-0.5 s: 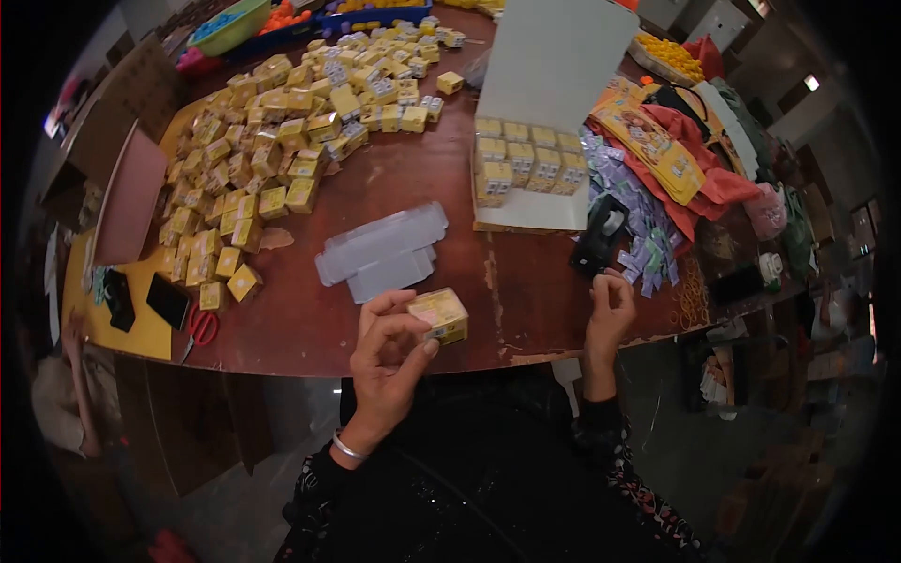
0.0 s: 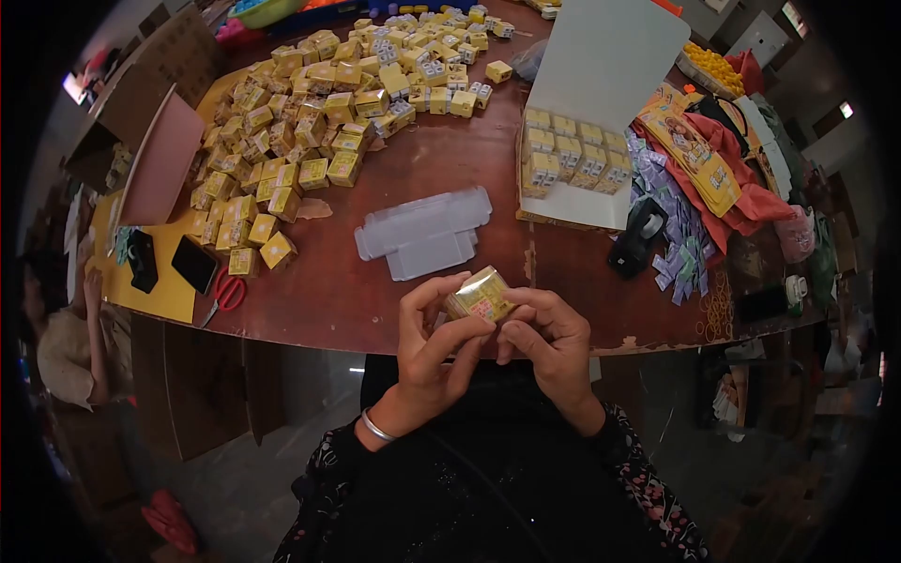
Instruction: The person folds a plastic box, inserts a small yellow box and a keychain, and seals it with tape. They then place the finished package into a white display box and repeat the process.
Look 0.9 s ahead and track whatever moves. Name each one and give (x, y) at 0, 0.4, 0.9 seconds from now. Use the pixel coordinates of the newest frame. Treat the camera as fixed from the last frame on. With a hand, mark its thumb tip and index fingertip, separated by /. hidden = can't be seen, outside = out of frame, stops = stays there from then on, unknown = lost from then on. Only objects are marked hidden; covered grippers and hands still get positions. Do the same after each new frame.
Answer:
right hand: (509, 326)/(504, 295) (506, 319)/(510, 272) (504, 320)/(506, 308)

